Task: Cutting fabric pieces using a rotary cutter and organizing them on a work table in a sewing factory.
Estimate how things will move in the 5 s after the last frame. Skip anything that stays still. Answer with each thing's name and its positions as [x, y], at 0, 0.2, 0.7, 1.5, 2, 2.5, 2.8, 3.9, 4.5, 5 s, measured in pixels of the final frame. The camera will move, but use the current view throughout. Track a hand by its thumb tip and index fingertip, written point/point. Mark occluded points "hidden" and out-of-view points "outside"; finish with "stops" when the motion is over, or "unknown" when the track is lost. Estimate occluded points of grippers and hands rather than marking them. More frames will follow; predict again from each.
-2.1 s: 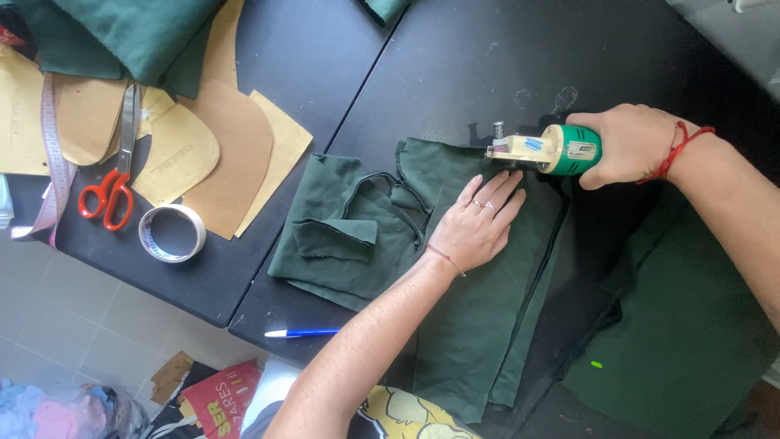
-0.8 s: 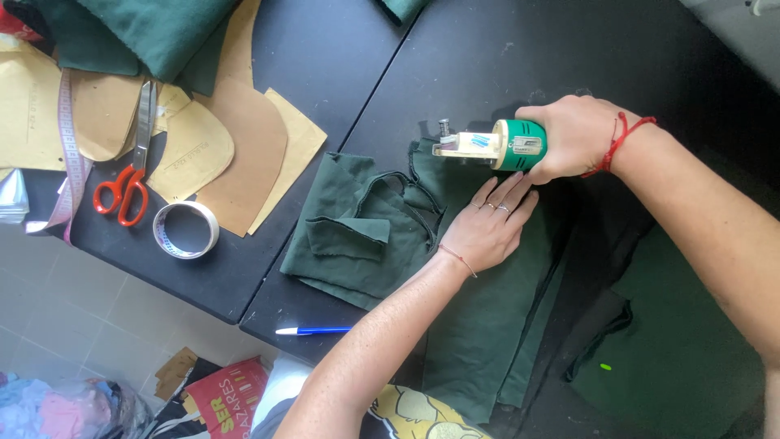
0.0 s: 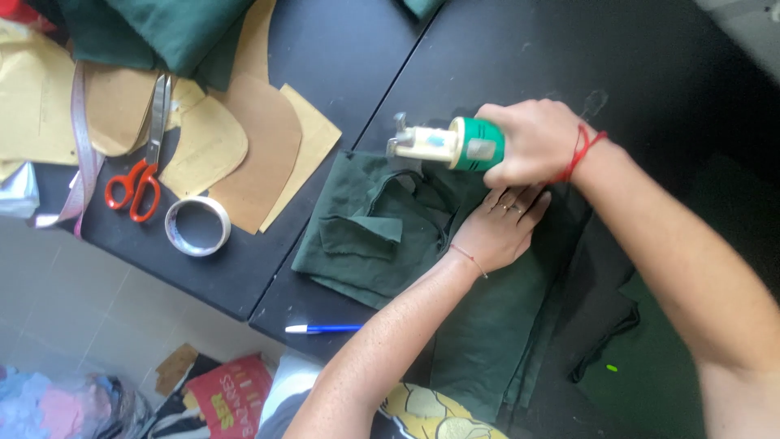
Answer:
green electric rotary cutter: [461, 144] [520, 151] [618, 392] [443, 335] [453, 294] [467, 274] [483, 244] outside outside outside
green cut fabric panel: [366, 232] [366, 232] [366, 232] [338, 270] [332, 265] stops
green fabric offcut strips: hidden hidden [580, 170] [580, 170] [580, 170] [580, 170] [580, 170] [564, 161] [155, 418] outside
left hand: [534, 223]/[549, 196] [514, 257]/[537, 239] [474, 369]/[484, 361] [396, 240]/[386, 238] [429, 218]/[428, 214] [429, 217]/[427, 213] [427, 218]/[426, 215] [566, 213]/[613, 180] outside outside
right hand: [492, 178]/[483, 133] [532, 207]/[531, 142] [588, 419]/[612, 401] [417, 358]/[433, 346] [410, 286]/[457, 290] [430, 265]/[461, 269] [444, 237]/[472, 240] outside outside [331, 345]/[333, 328]

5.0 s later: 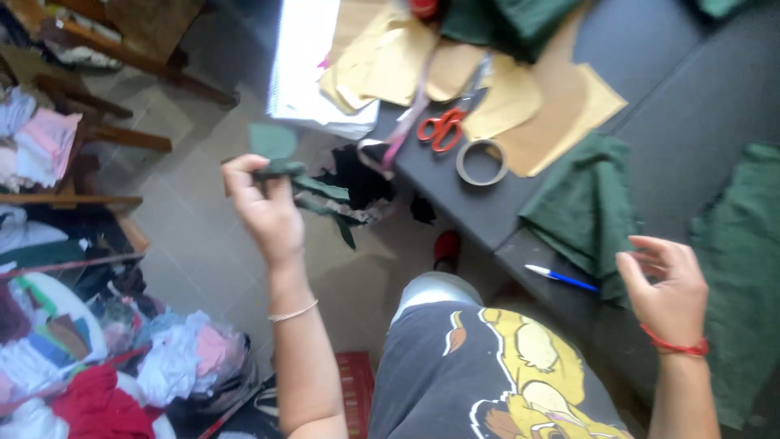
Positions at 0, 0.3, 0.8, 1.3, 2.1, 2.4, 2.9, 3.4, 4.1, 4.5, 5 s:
green cut fabric panel: [743, 268] [743, 268] [743, 268] [743, 268] [743, 268] [743, 268] [743, 268] [743, 268] hidden hidden outside
green cut fabric panel: [585, 210] [585, 210] [602, 208] [648, 239] outside outside outside outside outside [733, 285] outside
green fabric offcut strips: [292, 180] [293, 157] hidden hidden hidden hidden hidden hidden hidden hidden hidden
left hand: [278, 172]/[265, 167] [308, 179]/[302, 168] [617, 251]/[609, 222] [613, 209]/[618, 183] outside outside [678, 159]/[696, 191] outside outside [765, 175]/[772, 148] [758, 326]/outside
right hand: [625, 257]/[632, 241] [633, 262]/[641, 251] [630, 270]/[656, 275] [717, 277]/[731, 269] outside outside outside outside outside/[743, 411] outside/[733, 422] outside

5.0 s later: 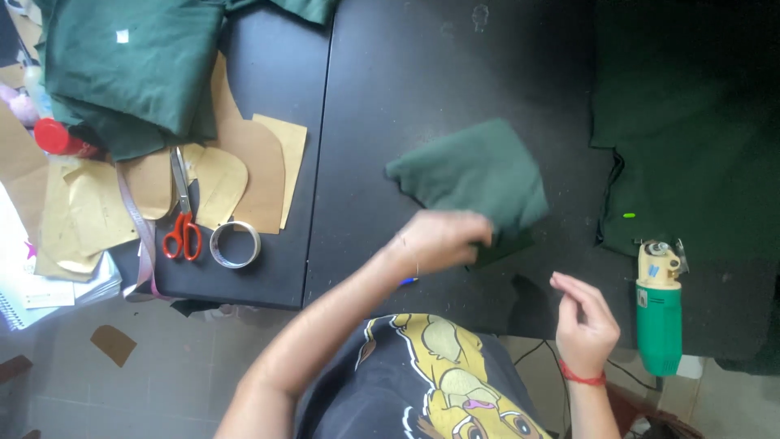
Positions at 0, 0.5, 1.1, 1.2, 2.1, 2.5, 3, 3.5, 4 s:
green cut fabric panel: [475, 183] [454, 203] stops
green cut fabric panel: [475, 183] [454, 203] stops
roll of masking tape: [235, 245] [235, 245] [319, 298] [344, 314] [378, 338] [387, 338] [366, 314] [352, 299] hidden
blue pen with white cap: [408, 282] [408, 282] [444, 231] [460, 242] [517, 275] [520, 278] [486, 331] [455, 325] [502, 290]
small masking tape label: hidden hidden hidden hidden hidden hidden hidden [374, 315] [442, 271]
left hand: [469, 254]/[486, 240] [307, 272]/[309, 265] [301, 334]/[302, 325] [312, 353]/[314, 347] [360, 347]/[368, 362] [366, 347]/[373, 366] [359, 334]/[366, 342] [370, 313]/[369, 306] [298, 264]/[303, 258]
right hand: [571, 290]/[554, 281] [439, 257]/[441, 240] [370, 291]/[370, 250] [359, 302]/[360, 261] [385, 305]/[399, 332] [389, 303]/[400, 335] [380, 314]/[371, 309] [380, 309]/[383, 310] [450, 266]/[454, 266]

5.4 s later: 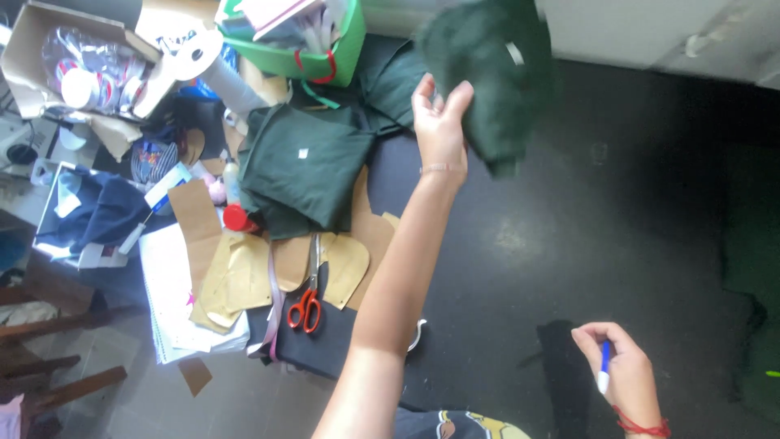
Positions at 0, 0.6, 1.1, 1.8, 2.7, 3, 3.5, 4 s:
green electric rotary cutter: hidden hidden hidden outside [466, 320] stops
green cut fabric panel: [490, 79] [431, 102] stops
green cut fabric panel: [490, 79] [431, 102] stops
blue pen with white cap: [604, 363] [486, 278] [427, 248] stops
large green fabric sheet: [753, 274] [753, 274] [753, 274] [753, 274] [753, 274] outside outside outside
small masking tape label: [514, 54] hidden hidden [443, 73] [443, 73] [443, 73] hidden hidden
left hand: [463, 85]/[433, 76] [417, 320]/[412, 317] [439, 315]/[432, 310] [582, 389]/[575, 381] [512, 326]/[509, 319] [619, 368]/[621, 350] [773, 358]/[739, 326] outside
right hand: [576, 338]/[577, 338] [461, 309]/[472, 305] [493, 314]/[501, 286] outside [522, 320]/[519, 310] [764, 362]/[762, 339] outside outside

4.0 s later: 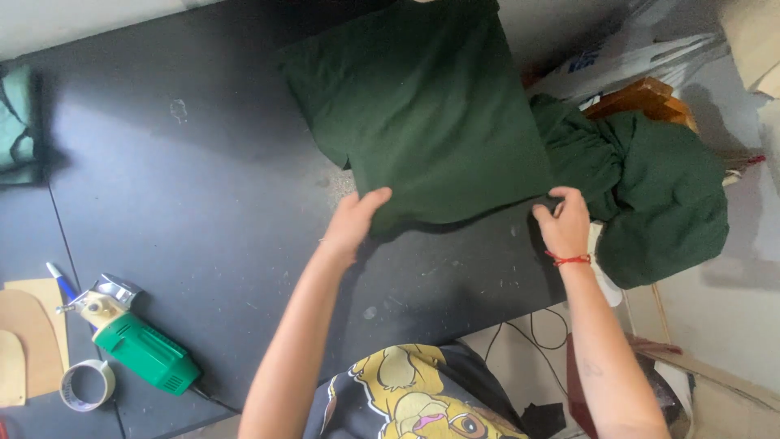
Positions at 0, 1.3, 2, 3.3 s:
large green fabric sheet: [427, 122] [343, 207] [358, 203] [336, 200]
left hand: [388, 188]/[386, 194] [215, 327]/[200, 341] [160, 161]/[136, 158] [48, 373]/[33, 365]

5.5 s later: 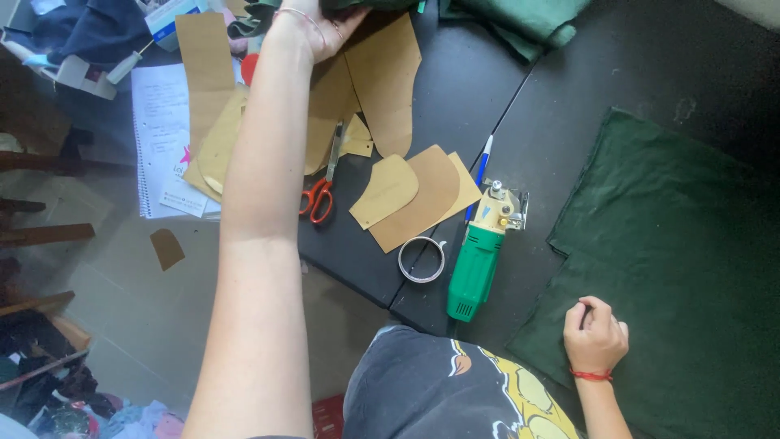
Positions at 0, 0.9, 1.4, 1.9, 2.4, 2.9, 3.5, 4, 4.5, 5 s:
rectangular brown card pattern: [207, 79] [207, 79] [207, 79] [213, 79] [354, 96] [613, 318] [592, 296] [589, 298] [589, 301] [589, 307]
small rounded yellow pattern piece: [385, 191] [395, 187] [400, 202] stops
right hand: [582, 303]/[584, 301] [582, 301]/[584, 301] [586, 302]/[587, 300] [595, 309]/[593, 304] [571, 308]/[571, 299] [606, 345]/[603, 352] [597, 329]/[598, 338] [597, 326]/[597, 339] [594, 327]/[600, 341] [595, 331]/[604, 361]

